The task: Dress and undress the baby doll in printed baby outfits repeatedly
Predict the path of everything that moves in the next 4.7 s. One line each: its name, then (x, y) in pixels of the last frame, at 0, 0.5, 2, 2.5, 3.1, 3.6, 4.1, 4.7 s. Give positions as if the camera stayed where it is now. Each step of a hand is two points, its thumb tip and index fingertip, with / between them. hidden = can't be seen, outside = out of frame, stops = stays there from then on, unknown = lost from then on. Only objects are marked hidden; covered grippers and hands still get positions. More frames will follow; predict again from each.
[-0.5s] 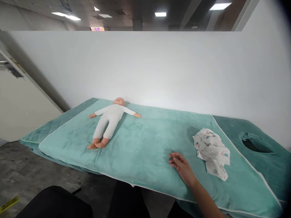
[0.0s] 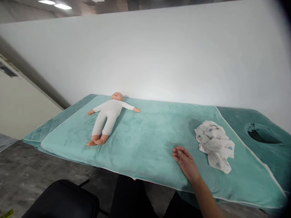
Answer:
white baby shirt with teal print: (216, 145) (213, 140) hidden (151, 141) (132, 149) (154, 164) (162, 166) (162, 154)
white baby pants with teal print: hidden hidden (199, 145) (206, 141) (200, 132) stops
right hand: (179, 151)/(177, 149) (216, 154)/(221, 144) (180, 130)/(183, 122) (193, 143)/(189, 131) (163, 141)/(163, 133) (177, 142)/(173, 142) (198, 151)/(196, 147) (186, 140)/(193, 146)

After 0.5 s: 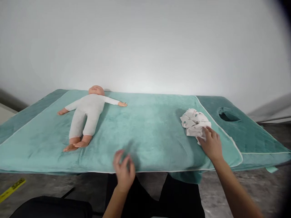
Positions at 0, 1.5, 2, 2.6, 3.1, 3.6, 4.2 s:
white baby shirt with teal print: (196, 124) hidden (143, 134) (124, 145) (153, 154) (158, 155) (156, 144)
white baby pants with teal print: hidden (185, 131) (190, 126) (187, 119) stops
right hand: (198, 136)/(202, 127) (169, 119)/(171, 112) (180, 129)/(176, 120) (155, 132)/(154, 124) (170, 130)/(166, 130) (186, 135)/(185, 132) (175, 127)/(182, 132)

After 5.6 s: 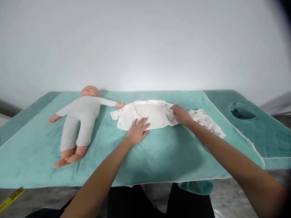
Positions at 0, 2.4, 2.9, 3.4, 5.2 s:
baby doll: (83, 111) (104, 110) (156, 110) (157, 113) (159, 114)
white baby shirt with teal print: (149, 114) (132, 114) (132, 114) (134, 111) (111, 104)
left hand: (148, 130)/(150, 124) (94, 106)/(100, 107) (152, 108)/(151, 106) (132, 104)/(132, 102) (134, 100)/(136, 102)

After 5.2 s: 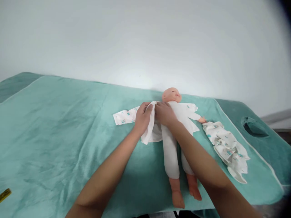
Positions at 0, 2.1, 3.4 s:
baby doll: (176, 124) (158, 115) (147, 117)
white baby shirt with teal print: (149, 124) (156, 109) (179, 118)
left hand: (152, 105)/(154, 107) (179, 114)/(181, 115) (171, 103)/(174, 100)
right hand: (161, 110)/(160, 105) (169, 111)/(164, 108) (189, 108)/(187, 109)

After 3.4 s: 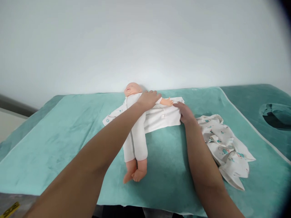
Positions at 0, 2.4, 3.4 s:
baby doll: (135, 118) (144, 112) (144, 112)
white baby shirt with teal print: (159, 116) (143, 106) (143, 106)
left hand: (154, 102)/(157, 98) (136, 152)/(141, 141) unknown
right hand: (172, 104)/(173, 105) (199, 128)/(199, 126) unknown

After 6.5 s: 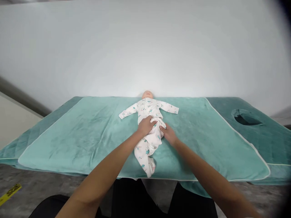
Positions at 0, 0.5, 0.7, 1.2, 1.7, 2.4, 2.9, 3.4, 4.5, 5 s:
white baby pants with teal print: (149, 145) (153, 136) (154, 134) (151, 129) (150, 127) (150, 126) (151, 126) (149, 124) (151, 125) (150, 135)
left hand: (157, 122)/(155, 121) (154, 114)/(153, 115) (154, 113)/(153, 113) (144, 112)/(145, 110) (146, 112)/(145, 109) (146, 113)/(146, 114) (150, 119)/(151, 115) (149, 117)/(152, 113) (150, 121)/(152, 117) (147, 132)/(148, 132)
right hand: (159, 126)/(159, 125) (160, 118)/(159, 116) (163, 117)/(161, 116) (162, 116)/(160, 114) (147, 113)/(148, 114) (149, 116)/(150, 115) (151, 113)/(150, 115) (150, 115)/(148, 117) (150, 121)/(145, 116) (148, 131)/(146, 129)

